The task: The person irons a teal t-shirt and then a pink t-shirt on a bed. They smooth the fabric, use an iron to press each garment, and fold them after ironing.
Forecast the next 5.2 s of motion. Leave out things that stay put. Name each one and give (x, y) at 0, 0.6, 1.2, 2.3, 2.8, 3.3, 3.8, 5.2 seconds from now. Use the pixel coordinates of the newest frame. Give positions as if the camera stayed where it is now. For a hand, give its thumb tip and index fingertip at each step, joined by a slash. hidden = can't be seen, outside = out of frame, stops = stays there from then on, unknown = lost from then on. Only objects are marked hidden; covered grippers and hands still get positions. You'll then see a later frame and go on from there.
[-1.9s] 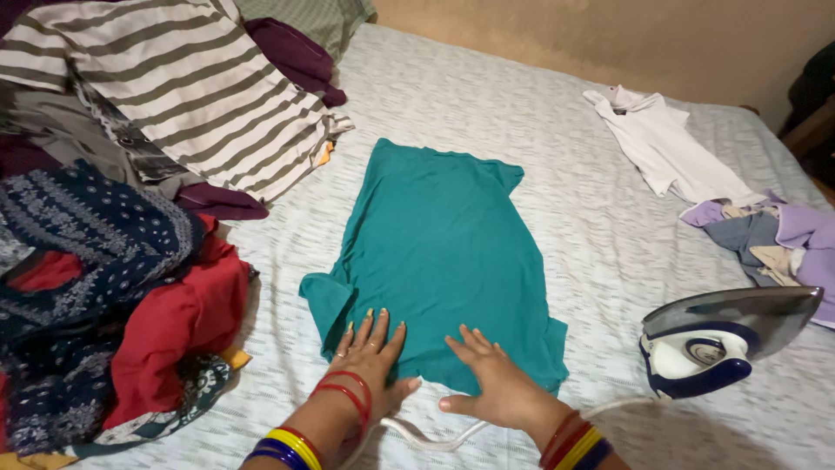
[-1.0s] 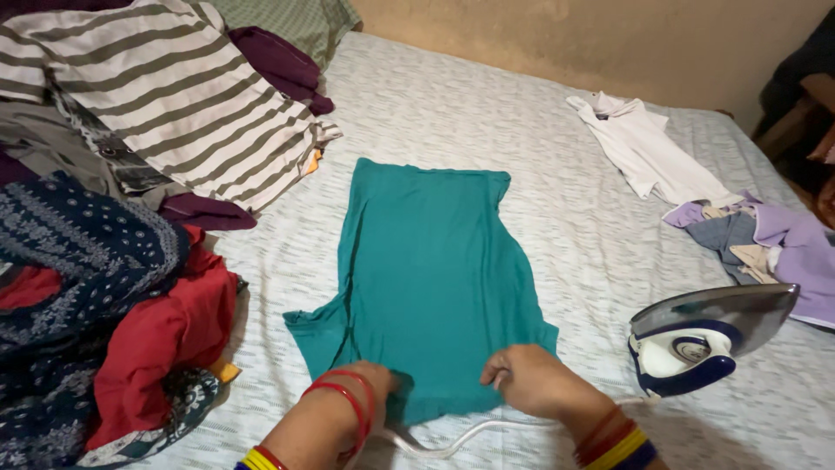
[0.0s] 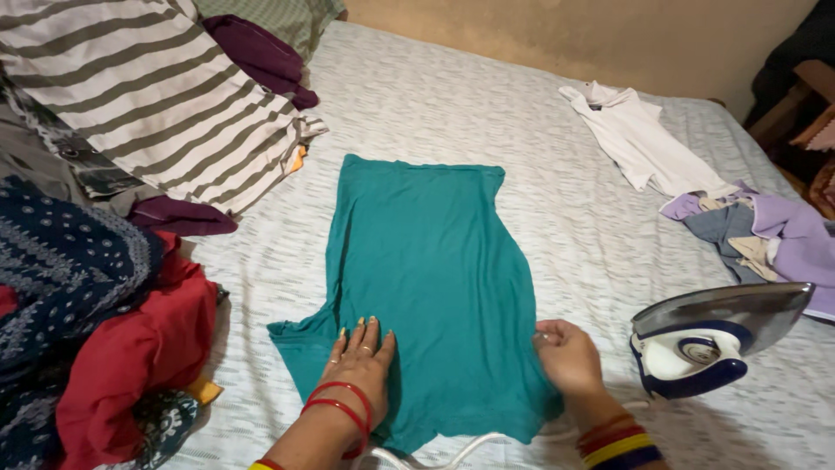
white and blue iron: (707, 338) (707, 338) (707, 338) (707, 338) (707, 338) (707, 338) (707, 338) (736, 361)
left hand: (370, 375)/(387, 330) (383, 366)/(390, 330) (323, 350)/(326, 307) (306, 335)/(283, 335) (275, 356)/(257, 313) (350, 314)/(348, 268) (388, 335)/(386, 300) (677, 364)/(640, 327)
right hand: (538, 336)/(539, 328) (580, 332)/(603, 315) (370, 344)/(383, 315) (329, 381)/(378, 308) (325, 431)/(325, 398) (378, 305)/(390, 271) (401, 337)/(409, 303) (747, 331)/(756, 346)

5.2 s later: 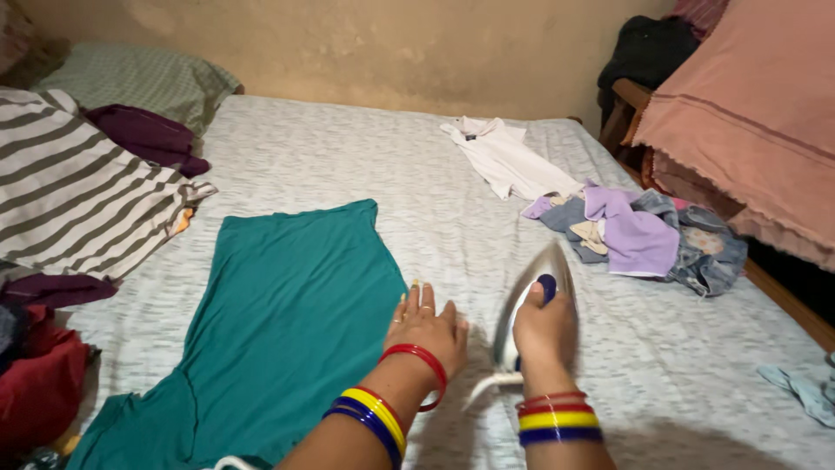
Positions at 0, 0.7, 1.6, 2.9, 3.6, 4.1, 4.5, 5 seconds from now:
white and blue iron: (532, 313) (302, 315) (284, 303) (266, 314) (245, 320) (217, 365) (208, 347) (201, 368)
left hand: (464, 322)/(448, 300) (243, 323)/(233, 297) (247, 302)/(239, 277) (209, 263)/(196, 268) (200, 315)/(187, 293) (176, 356)/(167, 334) (176, 373)/(167, 342) (174, 375)/(169, 340)
right hand: (532, 286)/(550, 298) (303, 261)/(307, 285) (276, 258)/(298, 244) (254, 268)/(277, 259) (229, 275)/(248, 257) (199, 320)/(222, 295) (191, 296)/(216, 274) (185, 320)/(209, 292)

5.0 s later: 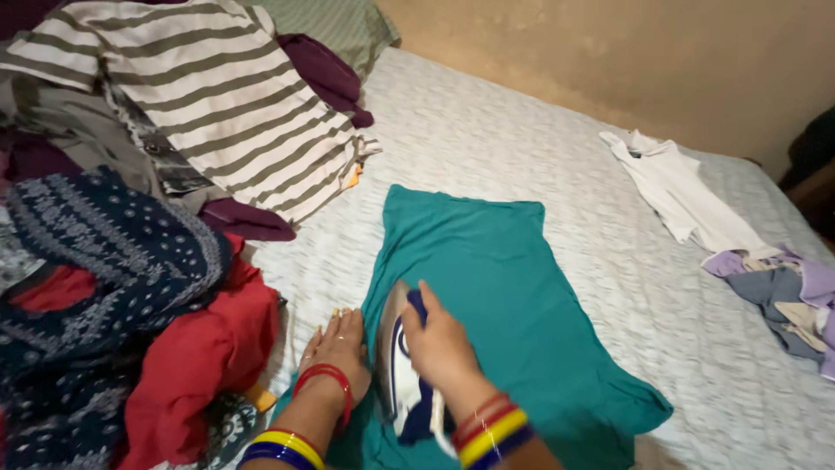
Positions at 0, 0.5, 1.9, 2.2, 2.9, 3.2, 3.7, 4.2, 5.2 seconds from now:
white and blue iron: (407, 363) (397, 384) (375, 417) (413, 376) (366, 389) (333, 412) (318, 389) (365, 400) (461, 347)
left hand: (359, 352)/(354, 312) (357, 352)/(345, 305) (327, 290)/(349, 307) (349, 326)/(336, 312) (318, 369)/(305, 347) (303, 345)/(293, 328) (289, 317)/(288, 303) (309, 281)/(313, 251) (414, 326)/(410, 291)
right hand: (405, 308)/(422, 281) (393, 331)/(411, 303) (374, 375)/(378, 348) (416, 320)/(427, 299) (360, 329)/(377, 307) (325, 347)/(345, 323) (303, 335)/(325, 304) (370, 339)/(373, 318) (470, 299)/(487, 282)

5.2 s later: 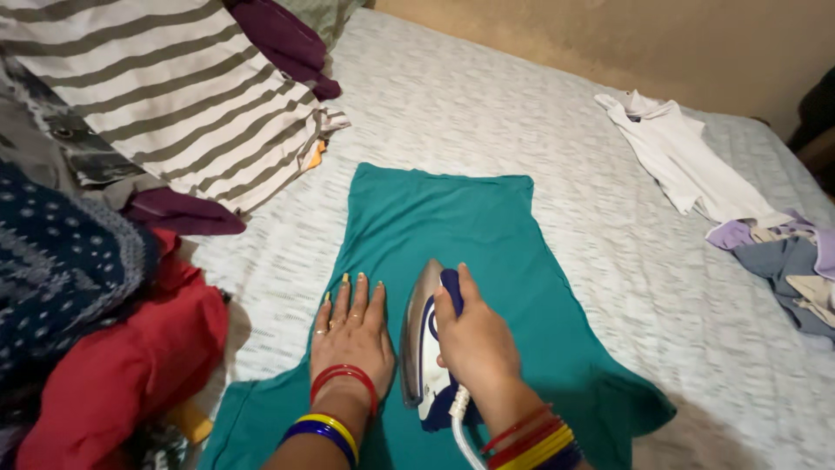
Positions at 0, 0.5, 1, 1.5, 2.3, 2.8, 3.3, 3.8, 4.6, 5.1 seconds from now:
teal t-shirt: (437, 320) (437, 320) (437, 320) (437, 320) (437, 320) (437, 320) (437, 320) (437, 320) (437, 320) (412, 227)
white and blue iron: (432, 346) (436, 359) (439, 327) (459, 342) (500, 325) (523, 357) (518, 348) (480, 267) (448, 252) (440, 239)
left hand: (380, 320)/(376, 280) (385, 314)/(381, 278) (384, 315)/(379, 278) (383, 313)/(380, 277) (396, 313)/(385, 272) (458, 311)/(444, 276) (465, 282)/(452, 248) (437, 233)/(428, 207) (395, 209)/(396, 194) (367, 179)/(342, 171)
right hand: (440, 290)/(463, 266) (443, 305)/(463, 279) (444, 275)/(459, 257) (465, 276)/(487, 254) (514, 270)/(532, 258) (537, 301)/(556, 284) (522, 295)/(540, 285) (488, 211)/(502, 204) (451, 202)/(468, 194) (442, 187)/(460, 181)

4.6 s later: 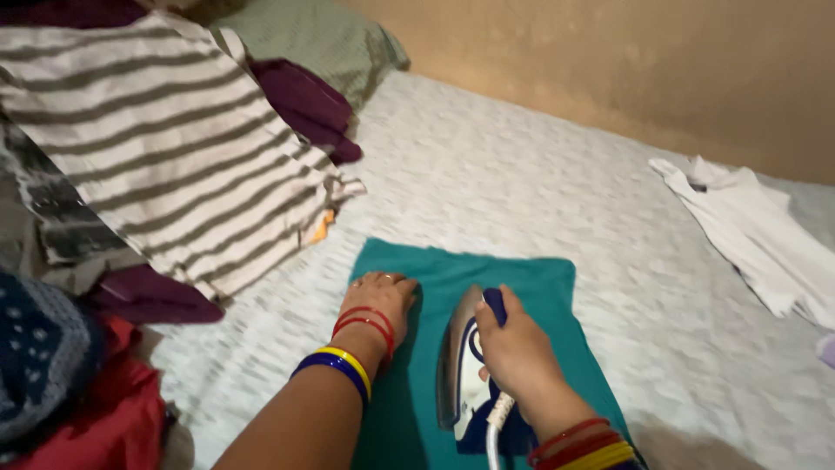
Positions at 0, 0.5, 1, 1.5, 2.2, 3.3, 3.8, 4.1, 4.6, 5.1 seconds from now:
teal t-shirt: (450, 366) (428, 340) (423, 339) (455, 335) (456, 358) stops
white and blue iron: (472, 371) (462, 348) (458, 329) (404, 305) (378, 303) (372, 417) (364, 428) (286, 446) outside (486, 460)
left hand: (409, 299)/(412, 279) (380, 259)/(352, 248) (371, 248)/(361, 245) (359, 252)/(353, 235) (341, 282)/(328, 262) (296, 414)/(293, 401) (285, 420)/(283, 420) (254, 369)/(257, 353) (226, 334)/(242, 316) outside/(345, 409)
right hand: (478, 306)/(501, 291) (467, 281)/(491, 270) (457, 264)/(477, 256) (397, 245)/(412, 236) (369, 245)/(389, 232) (383, 333)/(398, 307) (360, 352)/(388, 319) (273, 381)/(313, 335) (343, 426)/(356, 373) (485, 403)/(513, 376)

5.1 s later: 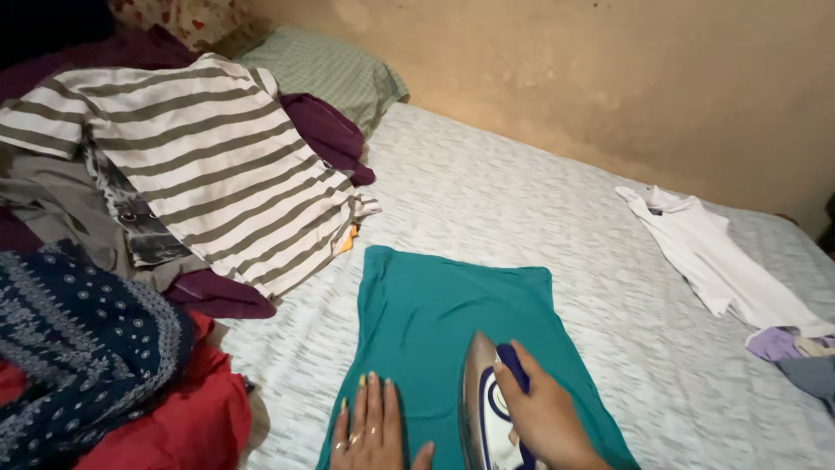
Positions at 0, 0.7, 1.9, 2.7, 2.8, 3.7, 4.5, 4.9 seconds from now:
white and blue iron: (493, 407) (462, 433) (499, 409) (521, 383) (517, 373) (537, 335) (534, 322) (537, 322)
left hand: (431, 435)/(388, 375) (394, 433)/(399, 392) (413, 409)/(411, 371) (457, 354)/(448, 322) (455, 355)/(446, 321) (460, 333)/(454, 303) (493, 292)/(498, 275) (502, 280)/(494, 266)
right hand: (493, 365)/(510, 350) (474, 437)/(485, 405) (503, 363)/(519, 343) (529, 354)/(543, 338) (523, 340)/(538, 327) (548, 301)/(555, 300) (539, 277)/(544, 275) (542, 279)/(546, 275)

